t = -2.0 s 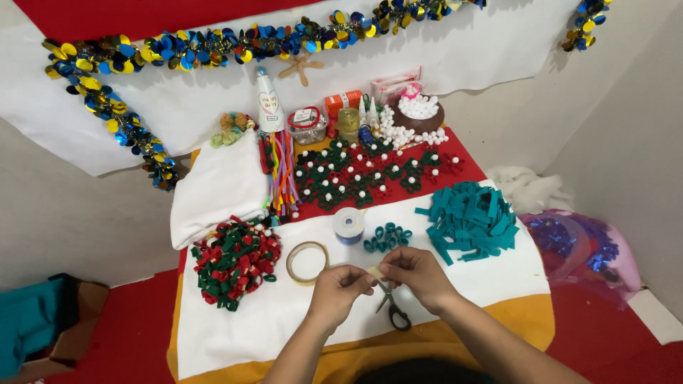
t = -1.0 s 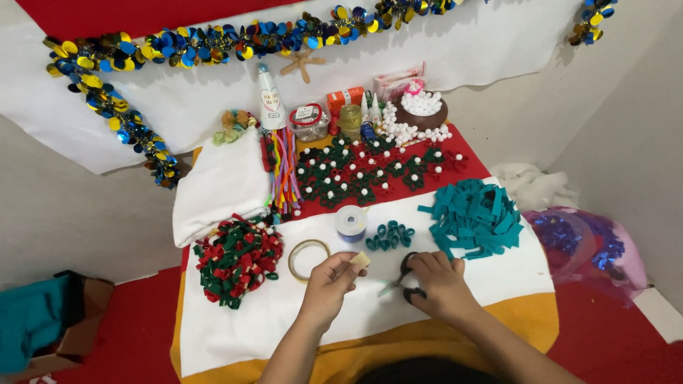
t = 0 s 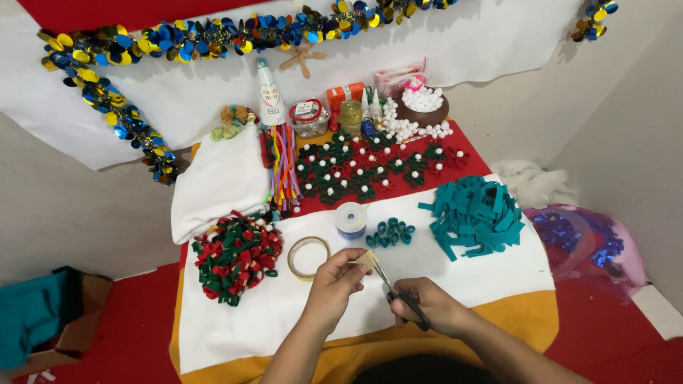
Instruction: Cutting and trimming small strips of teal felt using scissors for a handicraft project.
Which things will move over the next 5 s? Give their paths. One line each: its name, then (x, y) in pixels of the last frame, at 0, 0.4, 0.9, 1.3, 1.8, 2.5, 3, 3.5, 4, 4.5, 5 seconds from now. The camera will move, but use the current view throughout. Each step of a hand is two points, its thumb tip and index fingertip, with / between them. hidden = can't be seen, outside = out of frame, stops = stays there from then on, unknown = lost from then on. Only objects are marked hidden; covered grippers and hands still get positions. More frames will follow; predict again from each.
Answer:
black-handled scissors: (398, 295) (398, 296) (396, 267) (403, 279) (399, 278) (395, 285) (390, 274) (394, 285) (392, 278) (392, 274) (393, 263)
small square piece of masking tape: (366, 259) (363, 254) (346, 248) (356, 251) (362, 249) (368, 259) (366, 254) (368, 258) (370, 255) (371, 250) (372, 243)
left hand: (365, 265)/(369, 255) (359, 261)/(363, 249) (347, 252)/(349, 257) (352, 258)/(355, 249) (361, 255)/(363, 242) (365, 262)/(367, 253) (364, 258)/(362, 252) (366, 263)/(363, 256) (369, 261)/(366, 252) (369, 255)/(366, 246) (367, 250)/(371, 246)
right hand: (392, 302)/(395, 314) (386, 307)/(402, 304) (395, 283)/(400, 255) (390, 295)/(401, 282) (380, 279)/(394, 294) (379, 287)/(393, 302) (380, 271)/(388, 297) (382, 286)/(395, 299) (385, 280)/(396, 293) (383, 275)/(393, 288) (388, 263)/(392, 279)

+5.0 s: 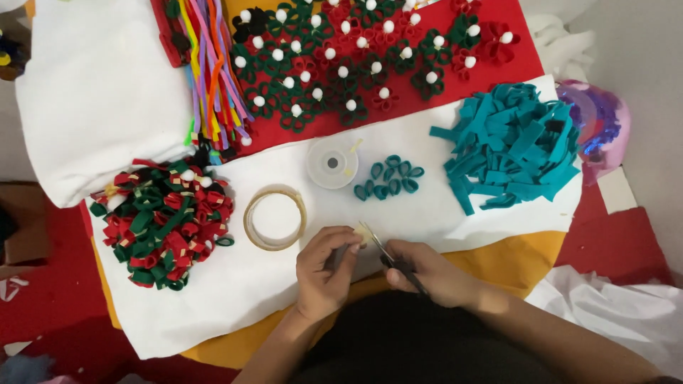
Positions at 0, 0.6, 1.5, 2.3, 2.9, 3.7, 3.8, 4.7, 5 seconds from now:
black-handled scissors: (393, 261) (403, 273) (399, 273) (399, 272) (399, 271) (392, 263) (390, 256) (380, 235) (377, 236)
small square piece of masking tape: (363, 234) (362, 239) (365, 237) (363, 235) (361, 233) (349, 229) (339, 226) (328, 230) (325, 230)
thin strip of masking tape: hidden hidden hidden hidden hidden (365, 242) (363, 241) (349, 230) (347, 234)
left hand: (356, 244)/(361, 240) (358, 249)/(363, 244) (358, 248)/(364, 244) (357, 246)/(364, 241) (357, 244)/(362, 239) (345, 242)/(349, 234) (336, 239)/(340, 230) (324, 242)/(329, 235) (325, 242)/(329, 234)
right hand: (388, 273)/(389, 275) (400, 282)/(406, 294) (386, 292)/(411, 283) (386, 286)/(413, 281) (386, 285)/(412, 282) (377, 291)/(408, 269) (377, 280)/(407, 252) (389, 239)/(397, 216) (385, 228)/(393, 227)

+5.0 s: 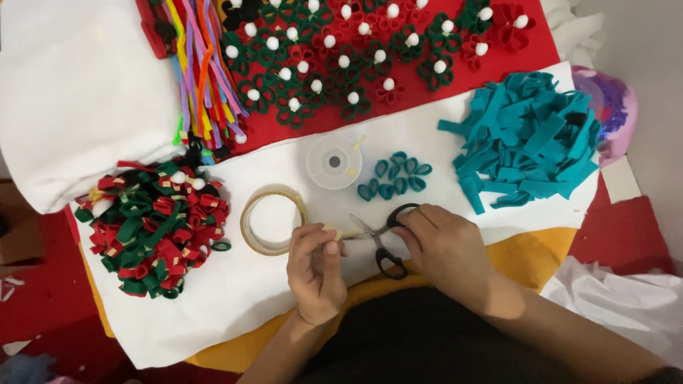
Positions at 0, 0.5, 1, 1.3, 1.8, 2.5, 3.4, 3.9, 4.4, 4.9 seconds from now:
black-handled scissors: (385, 237) (376, 233) (368, 234) (369, 234) (371, 231) (373, 231) (375, 231) (382, 230) (433, 222) (404, 225)
small square piece of masking tape: (332, 233) (369, 261) (384, 272) (382, 272) (375, 266) (375, 266) (372, 264) (355, 253) (366, 271) (376, 265)
thin strip of masking tape: (353, 235) (349, 212) (343, 219) (346, 215) (352, 196) (363, 160) (370, 158) stops
left hand: (331, 245)/(336, 237) (368, 275)/(371, 266) (381, 278)/(387, 276) (381, 279)/(384, 277) (373, 278)/(375, 269) (374, 280)/(377, 269) (370, 277)/(373, 267) (348, 263)/(354, 251) (354, 276)/(368, 278) (366, 268)/(353, 267)
right hand: (394, 229)/(402, 227) (374, 229)/(374, 221) (355, 223)/(356, 221) (356, 221)/(360, 220) (378, 202)/(375, 197) (376, 155)/(364, 159) (397, 227)/(404, 217) (389, 254)/(403, 228) (406, 255)/(428, 201) (382, 260)/(402, 207)

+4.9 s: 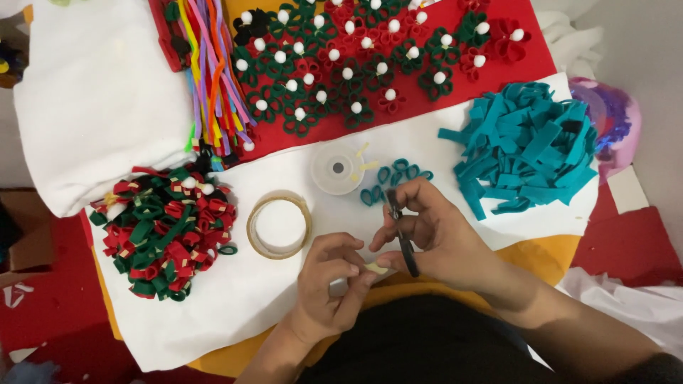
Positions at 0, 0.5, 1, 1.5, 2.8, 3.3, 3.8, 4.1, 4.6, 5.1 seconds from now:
black-handled scissors: (402, 229) (428, 197) (420, 207) (409, 250) (398, 265) (399, 262) (400, 266) (397, 264) stops
small square piece of masking tape: (376, 268) (380, 231) (367, 226) (352, 219) (365, 222) stops
left hand: (366, 271)/(353, 269) (340, 250)/(332, 237) (360, 232)/(362, 227) (345, 222)/(339, 221) (363, 224)/(358, 228) stops
right hand: (381, 263)/(400, 212) (388, 228)/(414, 186) (380, 227)/(413, 196) (394, 270)/(397, 249) (392, 280)/(398, 281) (388, 281)/(404, 278) (394, 281)/(395, 276) (389, 279)/(391, 275) (386, 280)/(394, 274) (380, 283)/(399, 273)

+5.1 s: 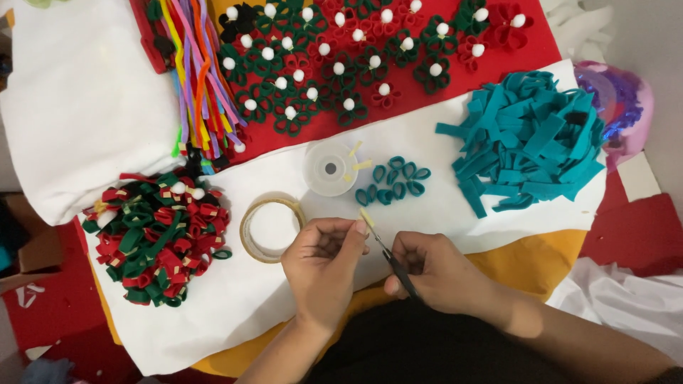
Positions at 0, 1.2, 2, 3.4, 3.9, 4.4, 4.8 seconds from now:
black-handled scissors: (394, 263) (376, 225) (383, 243) (378, 237) (361, 227) (357, 233) (358, 240)
small square piece of masking tape: (362, 223) (365, 253) (368, 271) (365, 264) (349, 266) (340, 262) (339, 261)
thin strip of masking tape: (366, 218) (361, 200) (368, 225) (383, 214) (383, 223) (483, 119) (558, 41)
left hand: (362, 223)/(356, 227) (364, 249)/(371, 265) (372, 263)/(392, 271) (366, 258)/(366, 283) (347, 263)/(349, 259) (340, 259)/(343, 263) (338, 259)/(344, 266)
right hand: (379, 286)/(399, 274) (396, 244)/(392, 222) (384, 228)/(379, 219) (396, 217)/(400, 223) (393, 223)/(398, 230) (502, 141)/(491, 131) (578, 41)/(567, 33)

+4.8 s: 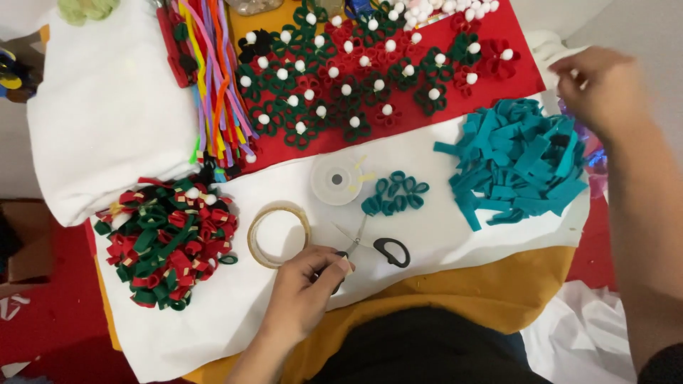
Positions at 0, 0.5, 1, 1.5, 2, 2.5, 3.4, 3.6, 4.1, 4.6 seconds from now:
black-handled scissors: (365, 246) (376, 244) (380, 222) (412, 231) (421, 242) (428, 256) (420, 240) (422, 238) (421, 232) (423, 224)
small square piece of masking tape: (347, 267) (350, 269) (368, 275) (395, 291) (381, 271) (381, 272) (387, 273) (388, 272) (385, 268) (388, 256)
thin strip of masking tape: (549, 70) (542, 83) stops
left hand: (346, 264)/(351, 271) (348, 263)/(360, 271) (365, 267)/(378, 249) (389, 284)/(369, 229) (378, 267)/(369, 266) (380, 266)/(375, 267) (381, 268)/(378, 270) (383, 268)/(379, 268) (382, 267)/(379, 265) (375, 269)/(376, 268)
right hand: (565, 73)/(555, 66) (593, 70)/(588, 66) (405, 239)/(412, 220) (416, 256)/(407, 211) (435, 275)/(412, 219) (413, 279)/(414, 247) (394, 262)/(418, 224) (394, 260)/(416, 222) (394, 251)/(411, 218) (396, 247)/(411, 210)

